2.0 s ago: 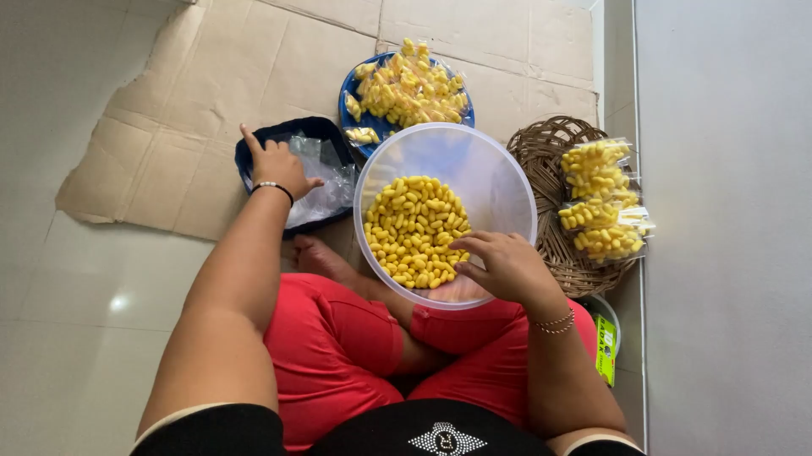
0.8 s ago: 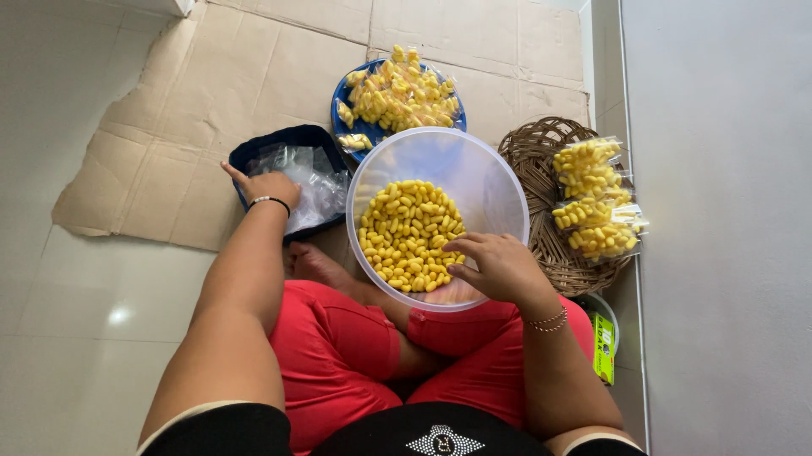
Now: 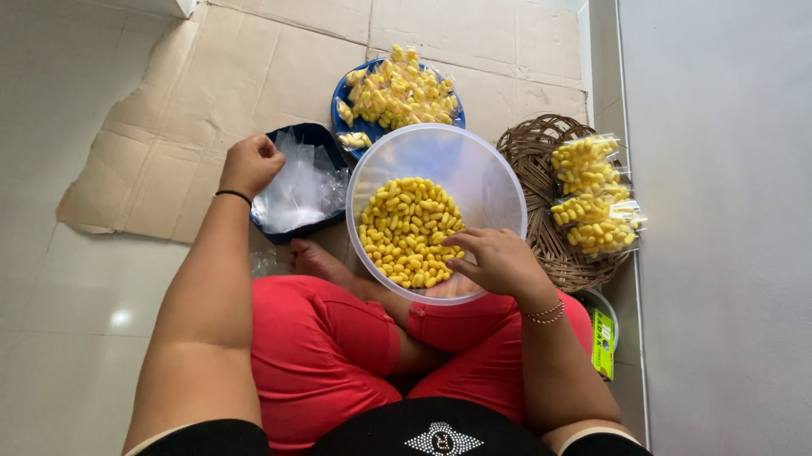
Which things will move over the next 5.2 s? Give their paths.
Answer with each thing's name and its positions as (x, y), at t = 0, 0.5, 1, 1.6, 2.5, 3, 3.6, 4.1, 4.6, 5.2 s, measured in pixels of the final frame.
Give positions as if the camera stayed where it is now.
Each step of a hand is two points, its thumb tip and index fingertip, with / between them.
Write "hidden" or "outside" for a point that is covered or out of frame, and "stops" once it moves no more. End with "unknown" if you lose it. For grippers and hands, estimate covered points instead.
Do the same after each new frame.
small clear plastic bag: (287, 171) (290, 167) (293, 169) (289, 179) (472, 285) (478, 311) (505, 309) (472, 253) (465, 209) (468, 201)
left hand: (278, 161)/(275, 161) (275, 168)/(283, 159) (280, 171)/(282, 165) (276, 159)/(274, 170) (433, 275)/(430, 271) (441, 313)/(444, 304) (483, 325)/(487, 310) (476, 248)/(473, 233) (470, 194)/(470, 181) (476, 193)/(475, 180)
right hand: (448, 263)/(446, 246) (448, 263)/(445, 250) (447, 263)/(446, 250) (451, 264)/(450, 251) (515, 278)/(505, 280) (519, 304)/(515, 300) (481, 342)/(495, 326) (472, 263)/(480, 241) (470, 200)/(475, 185) (465, 208)/(480, 188)

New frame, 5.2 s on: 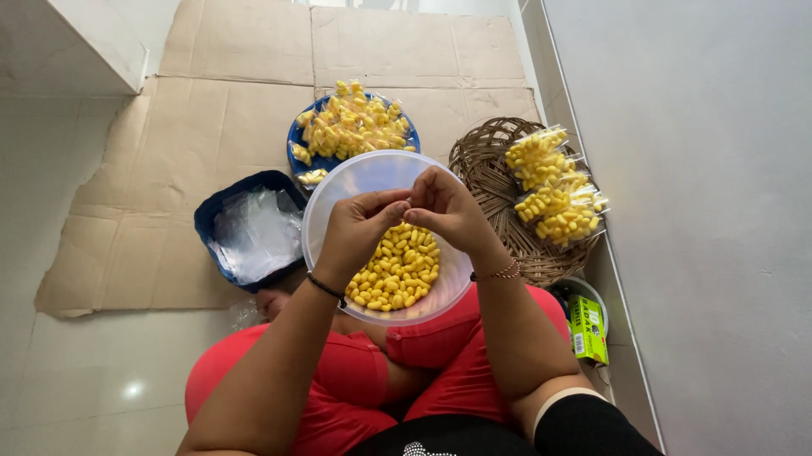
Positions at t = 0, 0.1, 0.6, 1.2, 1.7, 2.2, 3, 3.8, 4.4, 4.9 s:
small clear plastic bag: (405, 213) (405, 213) (407, 216) (403, 216) (398, 216) (393, 218) (396, 213) (380, 243) (381, 235) (390, 240)
left hand: (408, 204)/(407, 192) (407, 205)/(407, 193) (407, 209)/(406, 195) (404, 215)/(403, 208) (397, 216)/(401, 210) (390, 213)/(385, 220) (401, 217)/(400, 217) (382, 266)/(384, 247) (390, 242)/(394, 224) (396, 246)/(404, 221)
right hand: (405, 219)/(415, 198) (406, 218)/(416, 200) (408, 214)/(415, 200) (407, 215)/(416, 204) (402, 216)/(411, 206) (401, 207)/(407, 200) (396, 206)/(388, 198) (384, 251)/(378, 248) (390, 240)/(380, 233) (394, 245)/(394, 240)

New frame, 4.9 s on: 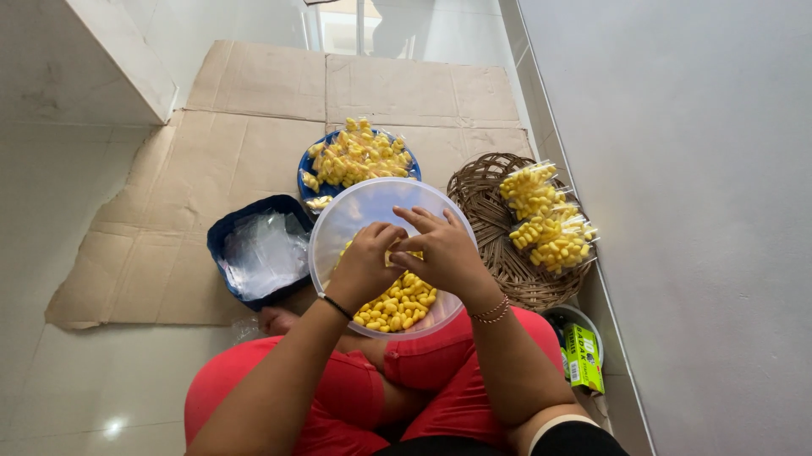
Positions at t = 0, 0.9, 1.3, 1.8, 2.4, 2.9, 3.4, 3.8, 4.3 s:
small clear plastic bag: (392, 256) (394, 258) (390, 254) (382, 249) (357, 244) (346, 244) (345, 247) (360, 253) (359, 255)
yellow puffed snack piece: hidden hidden hidden hidden hidden hidden (385, 215) (367, 246) hidden
left hand: (398, 262)/(405, 239) (409, 265)/(404, 254) (402, 262)/(396, 249) (397, 255)/(386, 242) (382, 248)/(364, 237) (373, 245)/(356, 235) (370, 246)/(348, 239) (382, 253)/(366, 245) (382, 258)/(366, 247)
right hand: (396, 260)/(396, 256) (407, 259)/(395, 257) (413, 258)/(393, 263) (415, 248)/(387, 248) (380, 312)/(372, 299) (392, 315)/(383, 308) (384, 230)/(387, 207) (369, 253)/(370, 239) (381, 256)/(368, 251)

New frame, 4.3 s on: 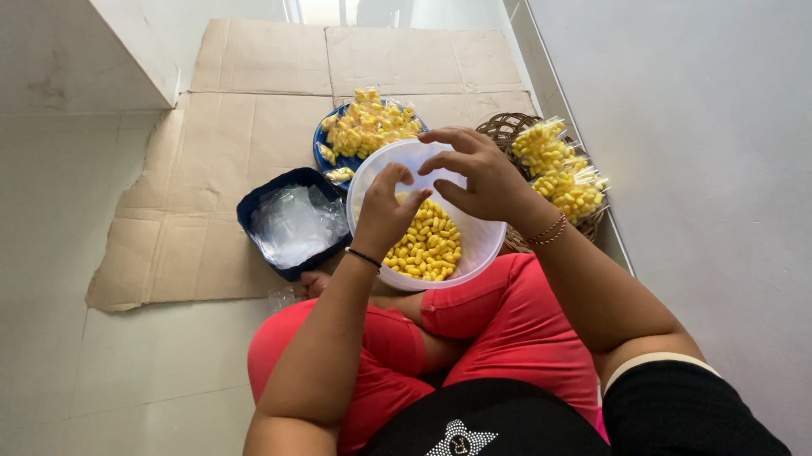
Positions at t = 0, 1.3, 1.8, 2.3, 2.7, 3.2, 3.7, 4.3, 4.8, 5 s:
small clear plastic bag: (405, 191) (404, 190) (410, 199) (404, 203) (408, 198) (424, 201) (422, 206) (431, 208) (465, 252) (493, 279)
small handful of yellow puffed snacks: hidden hidden hidden hidden (454, 157) (445, 171) (442, 174) (457, 178) (502, 246) (542, 282)
left hand: (427, 192)/(411, 184) (420, 200)/(415, 186) (427, 209)/(424, 195) (421, 208)/(417, 194) (425, 203)/(418, 190) (436, 210)/(432, 195) (442, 211)/(436, 194) (448, 219)/(441, 204) (476, 258)/(482, 245) (505, 285)/(509, 267)
right hand: (434, 182)/(424, 176) (441, 145)/(434, 143) (436, 268)/(426, 257) (444, 276)/(431, 269) (454, 173)/(448, 153) (436, 184)/(433, 161) (439, 186)/(435, 167) (465, 188)/(449, 168) (509, 244)/(506, 243) (546, 279)/(545, 275)

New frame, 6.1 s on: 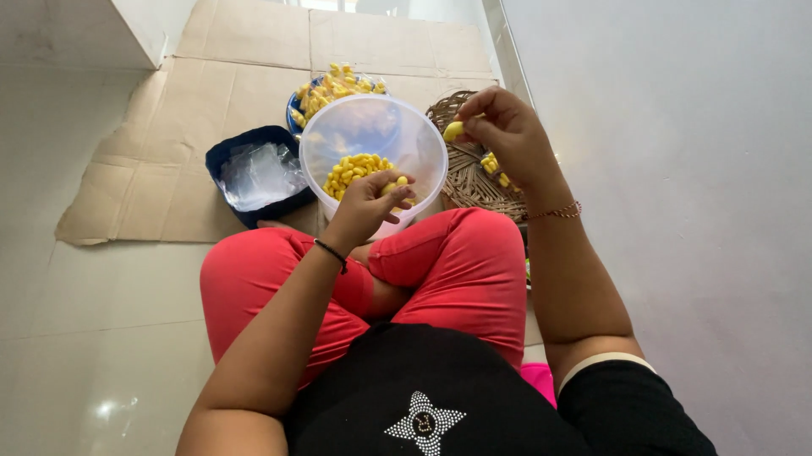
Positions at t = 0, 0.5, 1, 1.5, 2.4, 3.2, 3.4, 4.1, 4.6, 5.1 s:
small clear plastic bag: (396, 187) (394, 179) (396, 175) (391, 177) (372, 144) (349, 141) (346, 141) (349, 147) (346, 137) (349, 138)
small handful of yellow puffed snacks: (453, 130) (424, 150) (411, 170) hidden hidden hidden hidden hidden hidden hidden
small handful of yellow puffed snacks: hidden hidden hidden hidden hidden hidden (381, 142) (361, 101) (358, 87) (353, 79)
left hand: (408, 190)/(411, 180) (408, 183)/(411, 171) (406, 181)/(409, 170) (411, 180)/(412, 167) (389, 155)/(389, 145) (372, 149)/(364, 137) (366, 148)/(359, 137) (366, 154)/(360, 146) stops
right hand: (470, 122)/(466, 113) (437, 144)/(433, 135) (450, 153)/(422, 160) (432, 176)/(407, 180) (391, 112)/(381, 108) (397, 210)/(391, 212) (383, 147)/(378, 146) (364, 106)/(356, 106) (351, 94)/(354, 93) (340, 95)/(347, 94)

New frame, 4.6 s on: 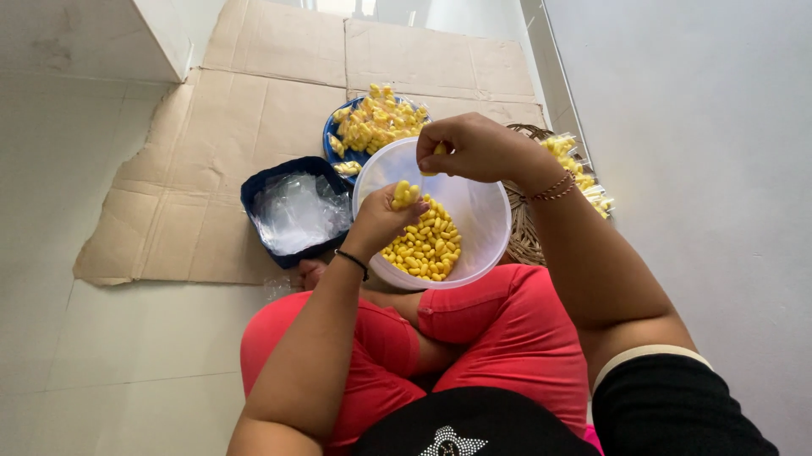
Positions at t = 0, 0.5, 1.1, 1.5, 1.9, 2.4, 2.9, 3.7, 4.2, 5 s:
small clear plastic bag: (405, 195) (409, 198) (408, 196) (409, 203) (407, 193) (413, 195) (412, 197) (408, 193) (410, 199) (428, 206)
small handful of yellow puffed snacks: (434, 157) (430, 150) (413, 187) hidden hidden hidden hidden hidden hidden hidden
left hand: (426, 207)/(419, 201) (430, 213)/(420, 208) (428, 212)/(419, 206) (431, 215)/(426, 202) (427, 206)/(421, 189) (433, 214)/(426, 190) (432, 212)/(425, 190) (431, 210)/(418, 186) (431, 212)/(424, 197) (440, 225)/(434, 204)
right hand: (425, 166)/(427, 163) (413, 168)/(421, 166) (436, 184)/(420, 182) (432, 193)/(427, 192) (434, 192)/(438, 190) (435, 193)/(431, 185) (432, 166)/(427, 165) (435, 184)/(427, 177) (422, 189)/(422, 184) (444, 211)/(449, 210)

